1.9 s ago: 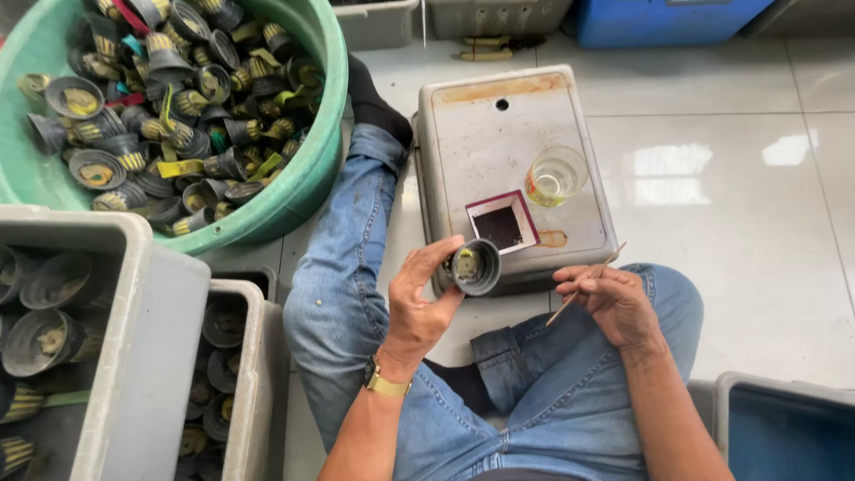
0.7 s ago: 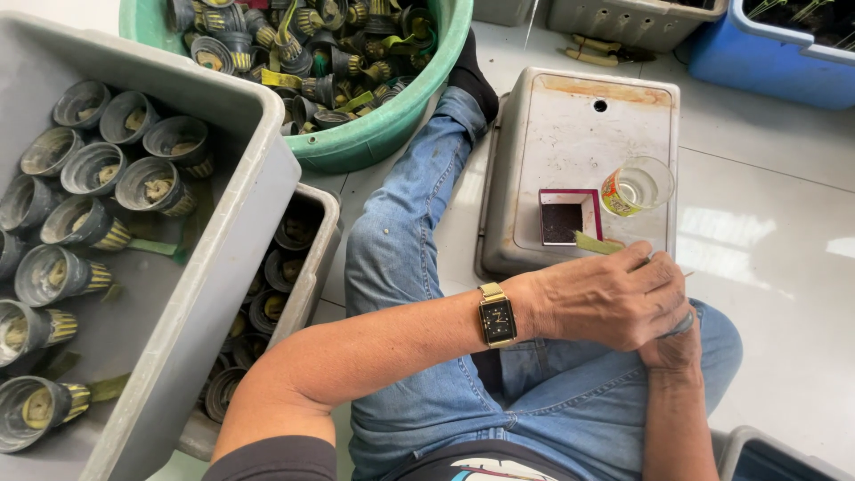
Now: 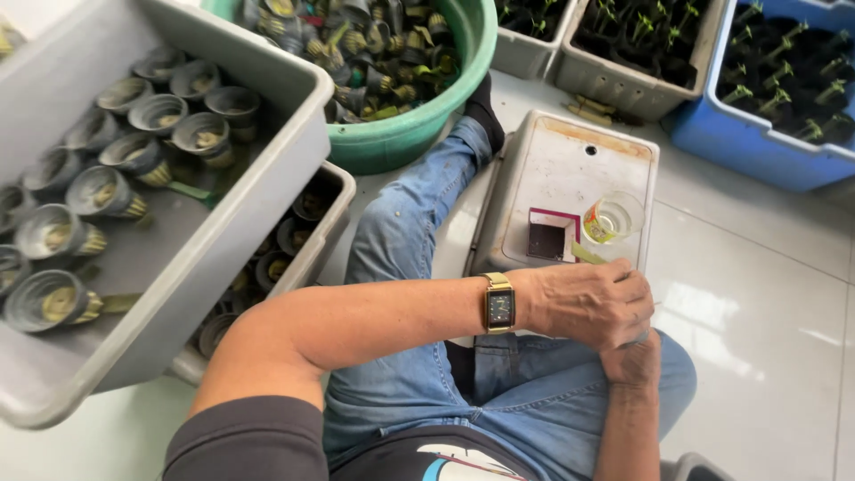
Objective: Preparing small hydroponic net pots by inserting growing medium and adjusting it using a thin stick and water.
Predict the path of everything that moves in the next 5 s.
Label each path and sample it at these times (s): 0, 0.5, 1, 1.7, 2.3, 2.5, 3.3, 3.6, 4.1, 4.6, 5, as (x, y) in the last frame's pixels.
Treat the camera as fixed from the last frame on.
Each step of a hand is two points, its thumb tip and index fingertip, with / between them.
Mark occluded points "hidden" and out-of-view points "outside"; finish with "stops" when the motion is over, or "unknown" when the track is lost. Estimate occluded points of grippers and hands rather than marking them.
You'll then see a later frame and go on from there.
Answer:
thin wooden stick: hidden (614, 318) (662, 304) (621, 273) (639, 232) (620, 243) (613, 249) (615, 249) (676, 251) (698, 249) (791, 234)
gray net pot with olive wick: (633, 331) (629, 317) (604, 156) (559, 219) (564, 189) (560, 199) (549, 209) (549, 205) (595, 172) (618, 200) (654, 200)
left hand: (620, 317)/(619, 309) (624, 312)/(616, 299) (585, 187)/(595, 158) (543, 226)/(556, 221) (545, 207)/(567, 188) (542, 210)/(575, 185) (530, 220)/(571, 198) (531, 217)/(570, 196) (567, 203)/(607, 156) (594, 212)/(644, 179) (623, 211)/(693, 170)
right hand: (634, 307)/(621, 283) (622, 317)/(614, 309) (650, 307)/(641, 298) (616, 275)/(616, 283) (625, 237)/(621, 231) (608, 241)/(609, 233) (600, 247)/(601, 242) (601, 247)/(603, 241) (678, 251)/(671, 248) (713, 250)/(701, 251) (783, 231)/(768, 228)

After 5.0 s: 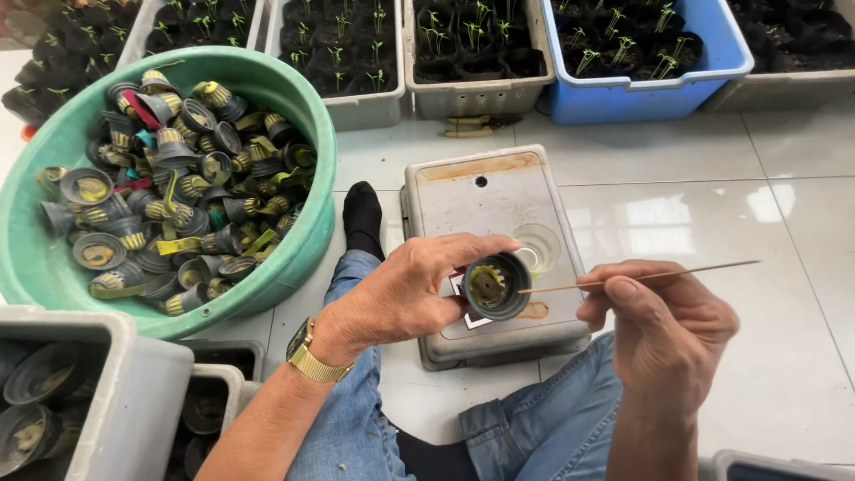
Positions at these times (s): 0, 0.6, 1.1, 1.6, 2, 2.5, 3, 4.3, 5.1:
thin wooden stick: (639, 278) (598, 273) (595, 267) (580, 260) (583, 261) (586, 264) (589, 275) (606, 282) (587, 282)
gray net pot with olive wick: (494, 286) (500, 292) (510, 285) (498, 273) (500, 271) (500, 273) (502, 271) (517, 272) (516, 280)
left hand: (470, 306)/(516, 241) (470, 314)/(521, 250) (493, 308)/(528, 249) (471, 294)/(514, 235) (475, 293)/(510, 235) (481, 298)/(510, 239) (483, 297)/(509, 235) (488, 293)/(515, 262) (487, 303)/(509, 277)
right hand: (630, 276)/(616, 275) (598, 273)/(586, 265) (601, 265)/(588, 267) (576, 259)/(562, 266) (574, 262)/(561, 269) (573, 264)/(562, 269) (565, 271)/(561, 268) (562, 267)/(569, 265) (542, 277)/(554, 270)

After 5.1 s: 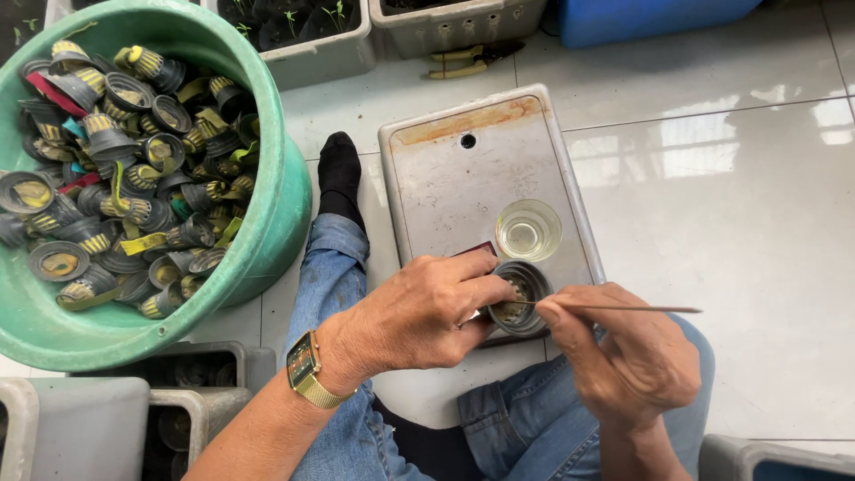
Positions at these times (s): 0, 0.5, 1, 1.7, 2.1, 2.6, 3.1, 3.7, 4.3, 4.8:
thin wooden stick: (608, 307) (643, 323) (635, 324) (661, 298) (646, 304) (652, 308) (699, 403) outside outside outside
gray net pot with olive wick: (517, 297) (514, 289) (517, 289) (515, 288) (515, 285) (512, 284) (531, 331) outside outside outside
left hand: (481, 324)/(506, 295) (484, 320)/(508, 280) (485, 320)/(507, 279) (479, 319)/(505, 286) (486, 316)/(507, 278) (475, 317)/(522, 258) (526, 390)/(559, 267) outside/(485, 448) outside/(480, 460) outside/(483, 470)
right hand: (548, 299)/(563, 290) (585, 298)/(598, 281) (574, 299)/(590, 283) (609, 286)/(609, 284) (597, 293)/(600, 282) (599, 293)/(602, 285) (625, 362)/(637, 352) outside outside outside

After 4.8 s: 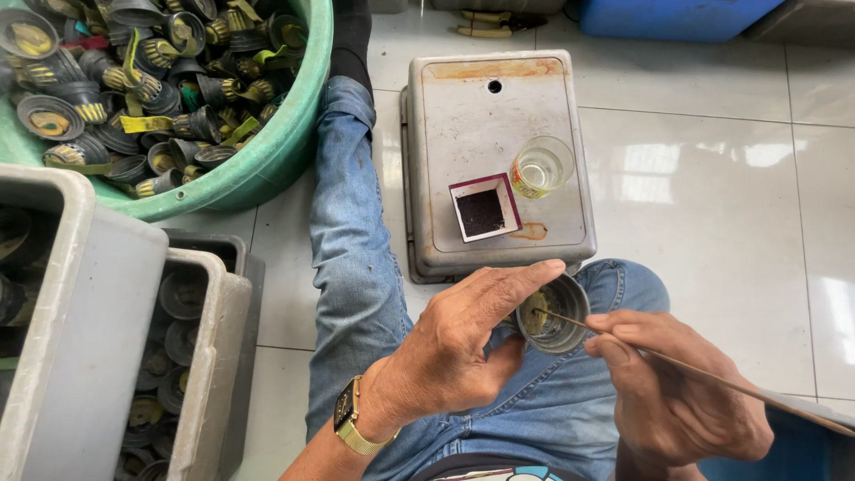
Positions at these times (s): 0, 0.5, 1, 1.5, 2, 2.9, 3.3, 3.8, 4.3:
thin wooden stick: (696, 373) (689, 365) (675, 347) (677, 362) (684, 350) (665, 375) (751, 372) (727, 388) (723, 387)
gray net pot with olive wick: (552, 313) (556, 313) (549, 307) (554, 311) (559, 308) (561, 305) (548, 296) (569, 306) (572, 310)
left hand: (515, 343)/(554, 261) (514, 332)/(563, 266) (516, 331)/(544, 288) (514, 341)/(544, 301) (524, 337)/(552, 291) (533, 338)/(554, 289) (525, 331)/(544, 283) (528, 332)/(561, 273) (528, 330)/(561, 279)
right hand: (615, 320)/(642, 313) (597, 314)/(621, 300) (596, 312)/(620, 297) (602, 325)/(623, 305) (604, 314)/(628, 299) (593, 322)/(613, 312) (681, 323)/(692, 314) (634, 332)/(658, 321) (632, 324)/(651, 316)

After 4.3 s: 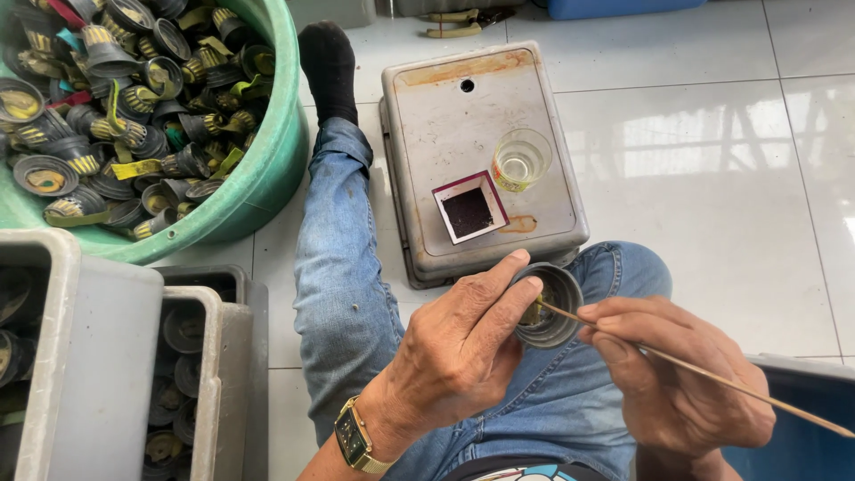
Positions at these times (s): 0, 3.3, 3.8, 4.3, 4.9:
thin wooden stick: (695, 369) hidden hidden (499, 243) (489, 312)
gray net pot with olive wick: (545, 305) outside outside outside outside
left hand: (506, 329)/(528, 275) outside outside outside (247, 95)/(245, 87)

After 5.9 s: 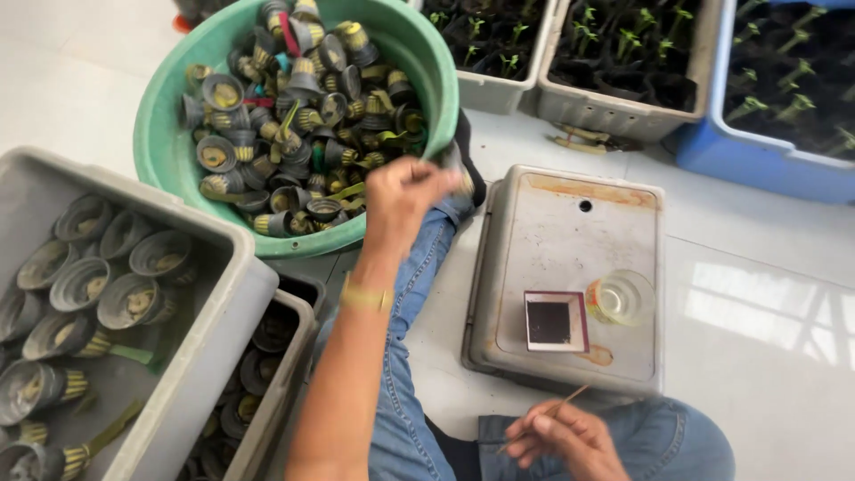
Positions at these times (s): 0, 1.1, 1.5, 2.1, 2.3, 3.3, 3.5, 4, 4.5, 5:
thin wooden stick: (545, 418) outside outside outside outside outside outside outside outside outside
gray net pot with yellow wick: (446, 178) (557, 466) (565, 476) stops
left hand: (450, 177)/(439, 177) (535, 480)/(566, 434) (533, 472)/(579, 446) (535, 472)/(580, 448) (534, 470)/(577, 445) (538, 472)/(576, 446) (540, 475)/(578, 446) (533, 469)/(574, 440) (538, 473)/(577, 442) (538, 475)/(576, 443)
right hand: (547, 421)/(528, 421) outside outside outside outside outside outside outside/(613, 480) outside outside

